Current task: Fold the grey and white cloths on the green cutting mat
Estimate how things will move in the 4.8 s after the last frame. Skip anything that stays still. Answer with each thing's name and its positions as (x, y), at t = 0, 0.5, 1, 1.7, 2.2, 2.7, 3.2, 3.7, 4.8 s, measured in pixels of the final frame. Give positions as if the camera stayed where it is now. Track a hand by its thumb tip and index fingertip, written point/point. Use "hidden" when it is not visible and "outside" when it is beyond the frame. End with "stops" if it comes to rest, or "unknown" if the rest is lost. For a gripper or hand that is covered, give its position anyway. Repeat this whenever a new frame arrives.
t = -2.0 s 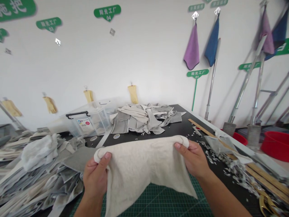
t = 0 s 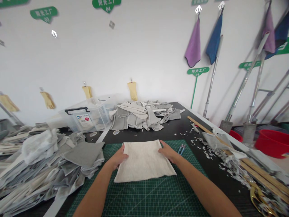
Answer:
white cloth: (144, 160) (141, 159) (141, 160) (150, 169) (145, 161) (144, 160) (142, 160) (143, 157) (143, 158)
left hand: (129, 156)/(128, 145) (125, 153)/(121, 144) (123, 154)/(122, 150) (148, 152)/(140, 142) (128, 153)/(126, 145) (123, 154)/(121, 147) (122, 154)/(123, 156) (122, 147)/(123, 149) (126, 148)/(126, 151)
right hand: (159, 151)/(158, 141) (157, 152)/(159, 142) (160, 152)/(161, 143) (156, 153)/(154, 153) (161, 148)/(160, 149) (161, 148)/(160, 149) (160, 150)/(162, 153) (161, 146)/(161, 149) (158, 150)/(158, 152)

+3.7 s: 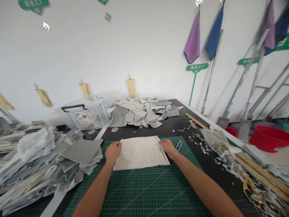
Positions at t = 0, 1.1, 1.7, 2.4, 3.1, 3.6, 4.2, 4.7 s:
left hand: (121, 143)/(121, 146) (124, 145)/(124, 147) (127, 155)/(128, 141) (124, 144)/(125, 143) (123, 146)/(123, 144) (126, 146)/(121, 139) (140, 149)/(141, 141) (129, 144)/(121, 138)
right hand: (159, 142)/(159, 145) (156, 147)/(156, 148) (154, 145)/(153, 148) (155, 144)/(152, 144) (156, 146)/(155, 144) (158, 145)/(159, 135) (140, 148)/(141, 141) (143, 147)/(147, 139)

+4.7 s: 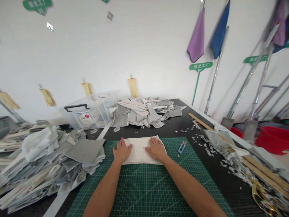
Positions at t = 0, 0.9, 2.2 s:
white cloth: (140, 151) (143, 155) (159, 160)
left hand: (131, 145)/(123, 138) (134, 146)/(134, 144) (163, 145)/(155, 142)
right hand: (146, 148)/(149, 140) (152, 143)/(152, 139) (166, 140)/(164, 141)

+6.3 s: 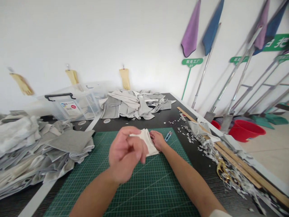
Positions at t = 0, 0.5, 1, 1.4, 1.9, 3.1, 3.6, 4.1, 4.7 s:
white cloth: (147, 142) (144, 144) (145, 145) (144, 145) (144, 146) (143, 140) (142, 143) (144, 152) (145, 154)
left hand: (134, 152)/(137, 138) (137, 138)/(133, 138) (138, 134)/(135, 133) (138, 133)/(139, 131) (140, 136)/(140, 134) (134, 140)/(135, 139) (132, 145)/(133, 144) (139, 138)/(140, 139) (142, 142)/(144, 137)
right hand: (151, 131)/(152, 132) (151, 132)/(151, 132) (151, 132)/(150, 133) (150, 132)/(148, 131) (146, 138)/(144, 135) (148, 135)/(147, 130) (147, 136)/(146, 132) (148, 141)/(144, 136) (147, 135)/(145, 133)

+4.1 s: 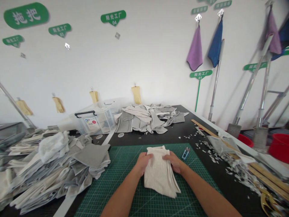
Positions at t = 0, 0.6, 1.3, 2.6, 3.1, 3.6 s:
white cloth: (159, 172) (161, 174) (140, 169) (109, 163) stops
left hand: (154, 155)/(155, 156) (158, 160)/(159, 154) (134, 158)/(136, 158) (133, 165)/(133, 159) (140, 146)/(141, 144) (146, 128)/(146, 127)
right hand: (163, 159)/(159, 152) (162, 152)/(160, 150) (162, 150)/(161, 150) stops

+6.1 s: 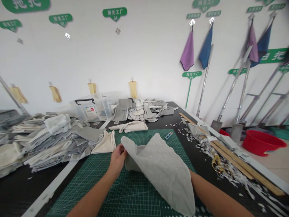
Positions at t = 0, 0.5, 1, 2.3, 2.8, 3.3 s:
grey cloth: (162, 170) (166, 179) (164, 185) (151, 184) (146, 205) outside
left hand: (129, 149)/(126, 142) (130, 171)/(132, 164) (126, 177)/(129, 172) (101, 204)/(100, 197) (104, 208)/(99, 203) outside

